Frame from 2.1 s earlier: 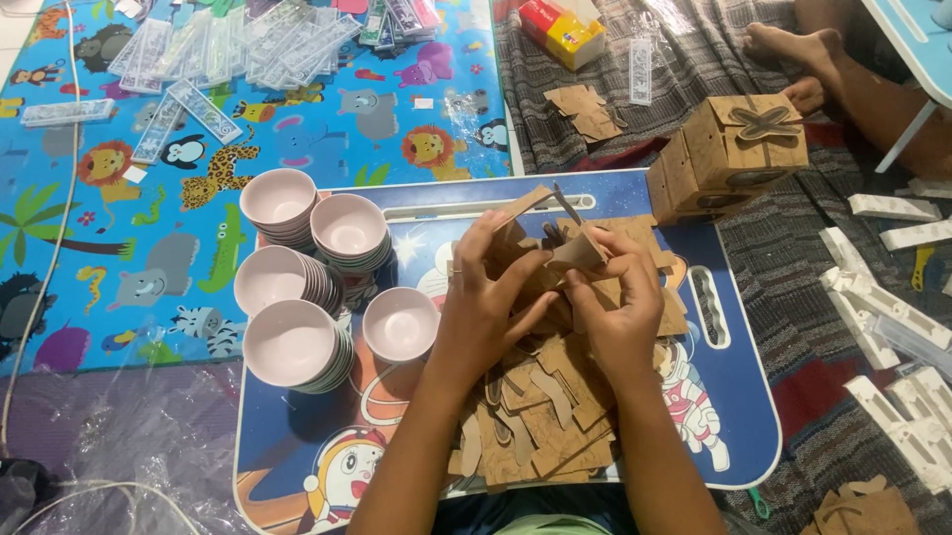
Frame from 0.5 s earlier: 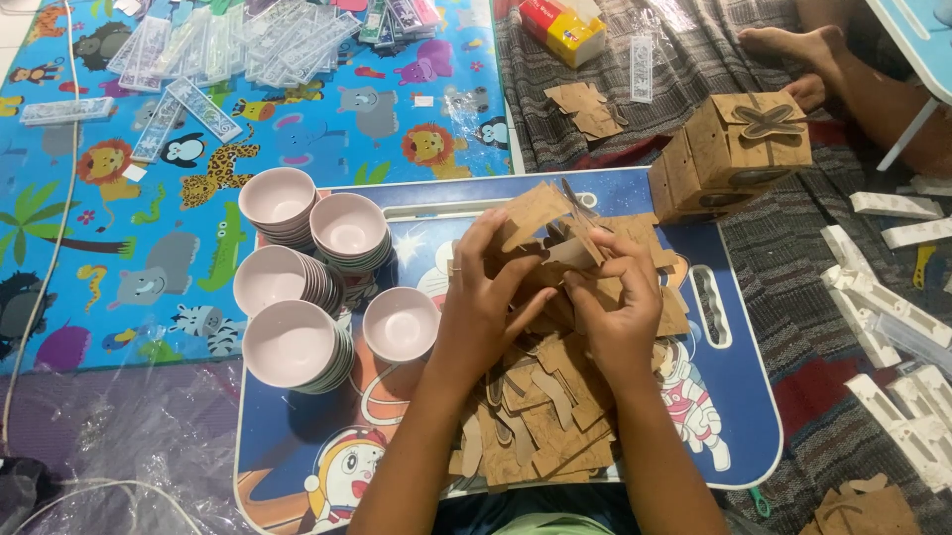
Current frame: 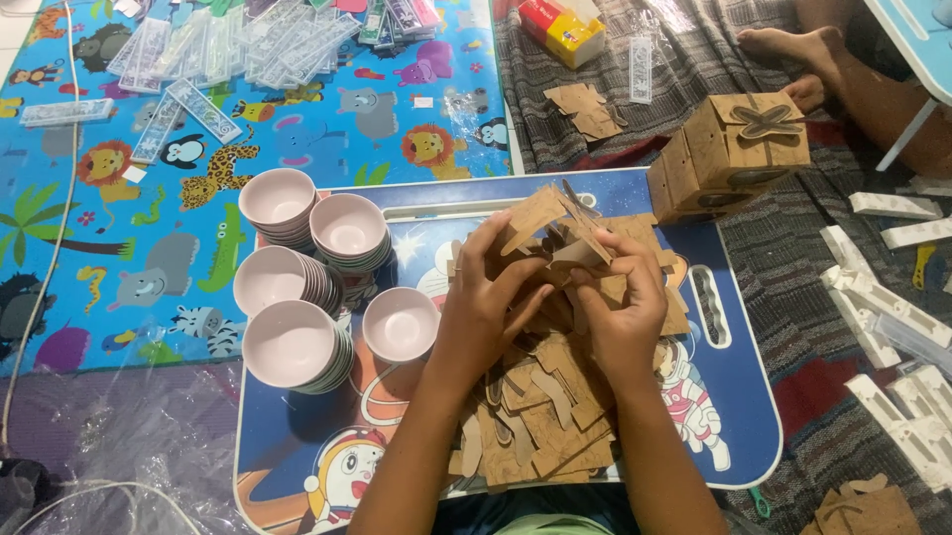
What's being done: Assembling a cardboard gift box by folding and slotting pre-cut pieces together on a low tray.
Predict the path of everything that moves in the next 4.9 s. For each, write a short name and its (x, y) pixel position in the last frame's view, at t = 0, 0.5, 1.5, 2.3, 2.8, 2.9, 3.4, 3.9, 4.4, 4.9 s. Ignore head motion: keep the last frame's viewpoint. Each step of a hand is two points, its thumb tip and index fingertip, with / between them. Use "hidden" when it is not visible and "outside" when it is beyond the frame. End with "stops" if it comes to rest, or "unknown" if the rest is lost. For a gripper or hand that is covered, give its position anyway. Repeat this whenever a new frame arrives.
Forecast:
left hand: (549, 285)/(539, 264) (549, 286)/(542, 256) (524, 268)/(509, 231) (536, 272)/(536, 260) (537, 273)/(517, 272) (537, 272)/(516, 273) (540, 278)/(513, 275) (544, 280)/(517, 276) (539, 278)/(517, 278) (533, 276)/(511, 281)
right hand: (573, 269)/(593, 280) (569, 269)/(592, 281) (570, 269)/(588, 278) (561, 270)/(585, 284) (551, 280)/(578, 295) stops

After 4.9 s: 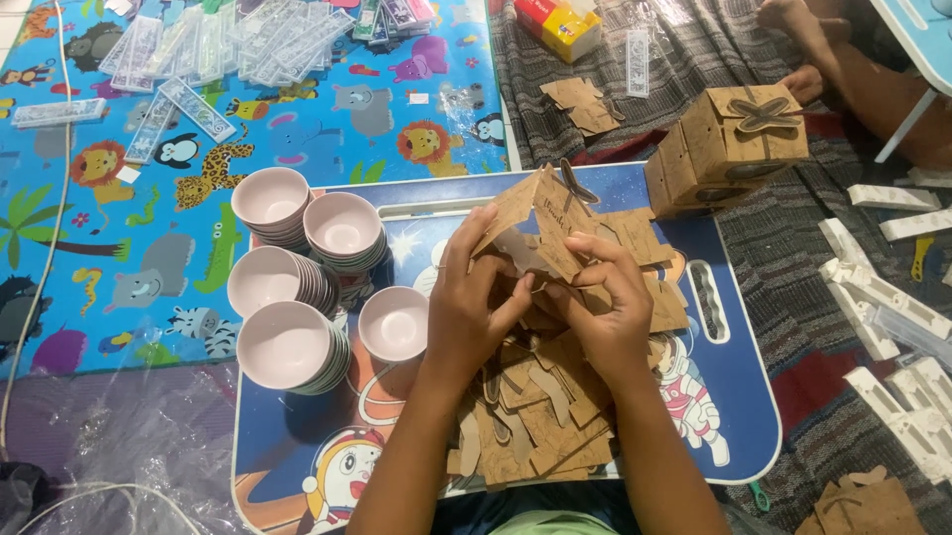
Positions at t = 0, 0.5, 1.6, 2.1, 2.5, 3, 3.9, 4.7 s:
left hand: (529, 274)/(507, 279) (532, 272)/(507, 279) (534, 278)/(514, 280) (542, 279)/(515, 276) (539, 284)/(523, 270) (535, 282)/(514, 233) (536, 293)/(534, 240) (539, 293)/(528, 229)
right hand: (546, 280)/(573, 294) (548, 280)/(575, 290) (552, 279)/(581, 294) (562, 273)/(587, 293) (561, 273)/(589, 292) (597, 257)/(590, 268) (571, 266)/(588, 269) (582, 262)/(597, 269)

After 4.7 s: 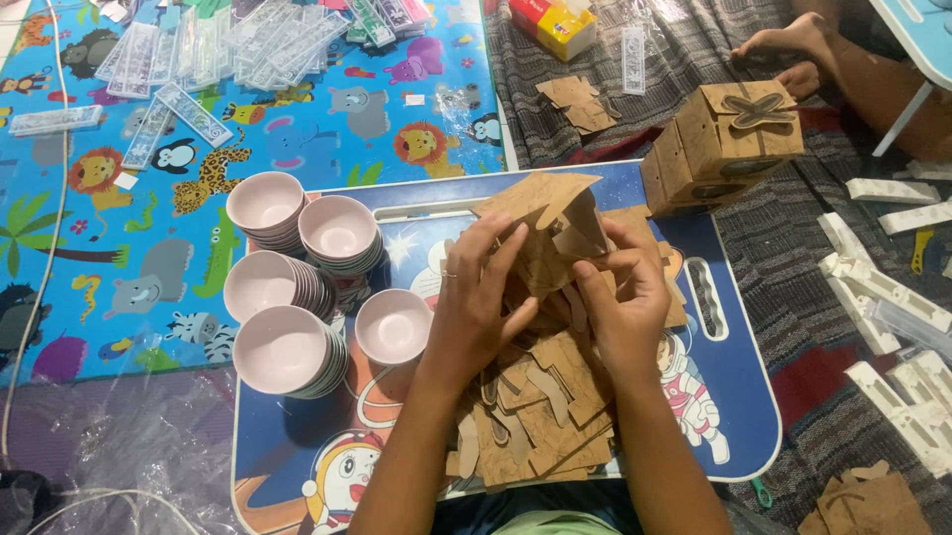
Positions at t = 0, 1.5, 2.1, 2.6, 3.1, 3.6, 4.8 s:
left hand: (536, 293)/(523, 229) (541, 296)/(537, 270) (538, 291)/(537, 271) (544, 291)/(539, 273) (546, 288)/(540, 274) (550, 293)/(547, 282) (546, 288)/(564, 279)
right hand: (578, 261)/(593, 268) (571, 266)/(589, 273) (580, 261)/(600, 277) (574, 264)/(593, 244) (589, 264)/(605, 219) (605, 263)/(604, 223) (607, 257)/(612, 227)

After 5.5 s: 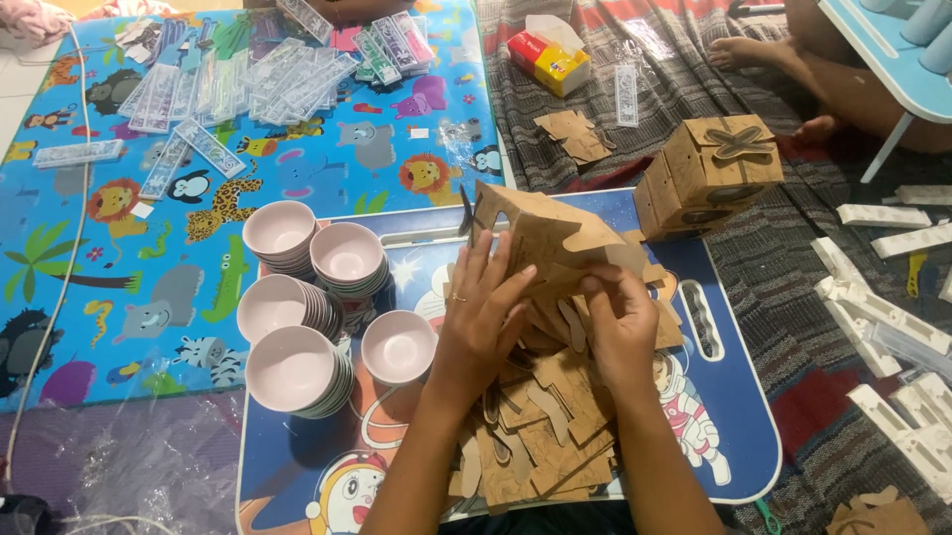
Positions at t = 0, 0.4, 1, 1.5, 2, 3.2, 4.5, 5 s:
brown cardboard gift box: (547, 245) (544, 247) (527, 254) (520, 255) (520, 253) (530, 264) (512, 265) (511, 265)
left hand: (530, 298)/(538, 268) (527, 292)/(531, 267) (538, 302)/(529, 266) (527, 301)/(517, 269) (534, 298)/(543, 279) (540, 302)/(549, 277) (533, 300)/(537, 270) (530, 298)/(535, 270)
right hand: (590, 276)/(586, 270) (568, 283)/(567, 283) (552, 301)/(556, 306) (560, 295)/(569, 271) (578, 292)/(599, 244) (598, 278)/(590, 245) (562, 299)/(557, 262) (568, 294)/(564, 265)

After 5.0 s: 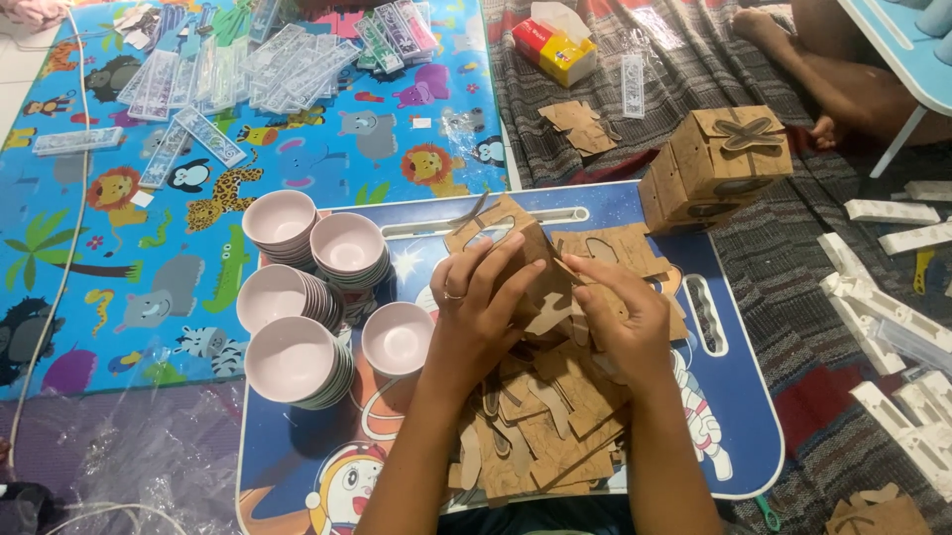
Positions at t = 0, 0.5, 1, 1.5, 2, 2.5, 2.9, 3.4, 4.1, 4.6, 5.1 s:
brown cardboard gift box: (515, 259) (505, 259) (503, 258) (503, 252) (496, 254) (502, 253) (491, 255) (491, 259) (493, 261) (500, 267) (509, 273)
left hand: (534, 292)/(539, 264) (550, 296)/(550, 272) (555, 305)/(552, 271) (524, 292)/(536, 281) (534, 296)/(527, 297) (554, 304)/(546, 300) (551, 303)/(547, 300) (531, 299)/(544, 304) (544, 309)/(549, 326) (535, 327)/(485, 335) (540, 331)/(491, 334)
right hand: (573, 289)/(570, 259) (564, 292)/(559, 271) (571, 280)/(564, 266) (569, 286)/(561, 272) (567, 294)/(557, 272) (585, 284)/(580, 262) (565, 288)/(557, 267) (564, 286)/(556, 272) (556, 293)/(551, 281) (590, 287)/(581, 266) (563, 305)/(561, 285)

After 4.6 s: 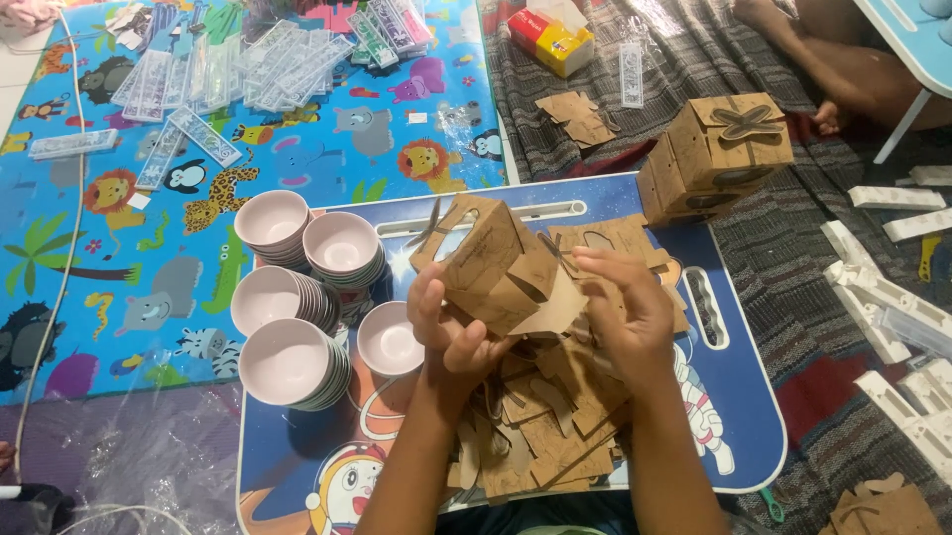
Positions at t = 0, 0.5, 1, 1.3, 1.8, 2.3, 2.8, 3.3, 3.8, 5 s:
brown cardboard gift box: (494, 266) (503, 272) (504, 270) (508, 264) (517, 262) (520, 263) (522, 261) (526, 265) (534, 245) (535, 239)
left hand: (531, 326)/(479, 336) (535, 330)/(485, 335) (540, 332)/(489, 340) (542, 328)/(492, 328) (542, 320)/(498, 298) (542, 318)/(524, 282) (537, 304)/(519, 276) (532, 305)/(534, 287) (519, 299)/(499, 256) (522, 290)/(498, 252)
right hand: (586, 284)/(576, 263) (558, 304)/(555, 283) (557, 305)/(547, 282) (558, 302)/(547, 280) (570, 306)/(563, 277) (577, 316)/(566, 276) (575, 307)/(568, 277) (586, 292)/(575, 291) (618, 270)/(607, 277) (607, 274)/(603, 275)

